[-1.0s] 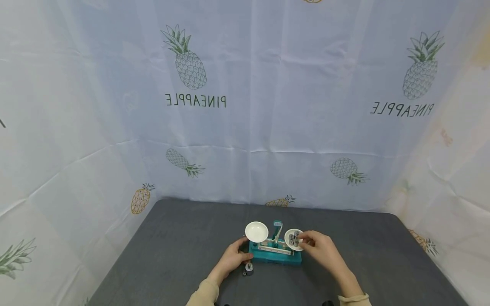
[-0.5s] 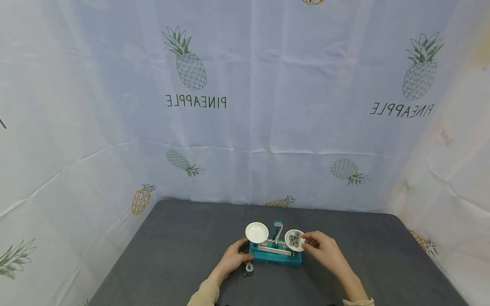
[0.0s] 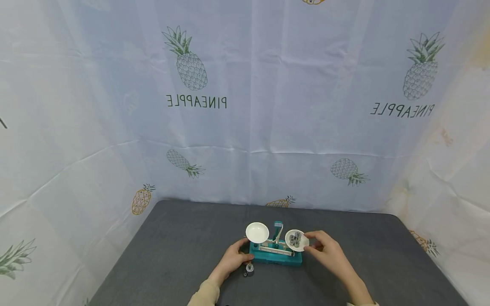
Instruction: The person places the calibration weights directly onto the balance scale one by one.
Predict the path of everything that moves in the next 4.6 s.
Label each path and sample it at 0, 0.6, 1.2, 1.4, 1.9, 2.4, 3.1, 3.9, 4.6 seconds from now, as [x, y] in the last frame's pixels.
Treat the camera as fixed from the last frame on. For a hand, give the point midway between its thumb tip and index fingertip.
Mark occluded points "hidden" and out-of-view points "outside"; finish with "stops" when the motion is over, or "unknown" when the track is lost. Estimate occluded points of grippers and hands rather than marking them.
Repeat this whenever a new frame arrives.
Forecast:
left hand: [252, 251] [252, 251] [252, 251] [252, 251] [252, 251] [252, 251] [252, 252] [251, 255] [250, 271]
right hand: [305, 246] [308, 247] [310, 251] [310, 253] [304, 256] stops

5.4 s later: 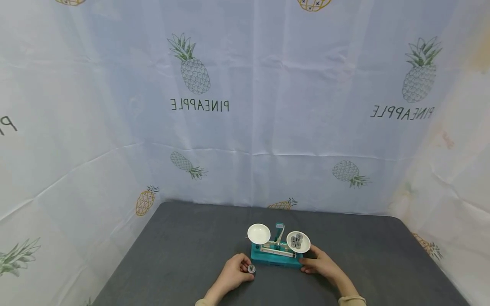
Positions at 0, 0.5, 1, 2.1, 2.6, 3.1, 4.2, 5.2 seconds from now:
large silver calibration weight: [251, 269] [251, 268] [251, 262] [253, 237] [257, 228] stops
left hand: [252, 277] [252, 276] [253, 268] [255, 241] [258, 232] [260, 230] [260, 229] [255, 235]

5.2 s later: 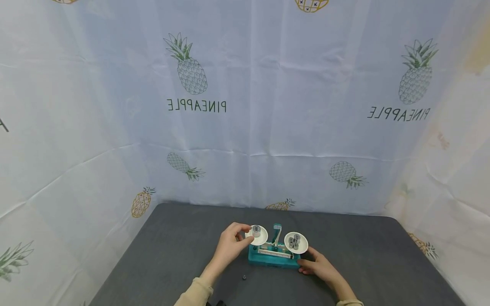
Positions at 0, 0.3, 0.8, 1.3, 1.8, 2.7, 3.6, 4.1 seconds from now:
tiny silver calibration weight: [244, 277] [244, 277] [244, 277] [244, 278] [244, 278] [243, 275] [246, 242] [251, 235]
left hand: [252, 237] [249, 246] [247, 267] [245, 280] [244, 285] [243, 280] [247, 246] [252, 240]

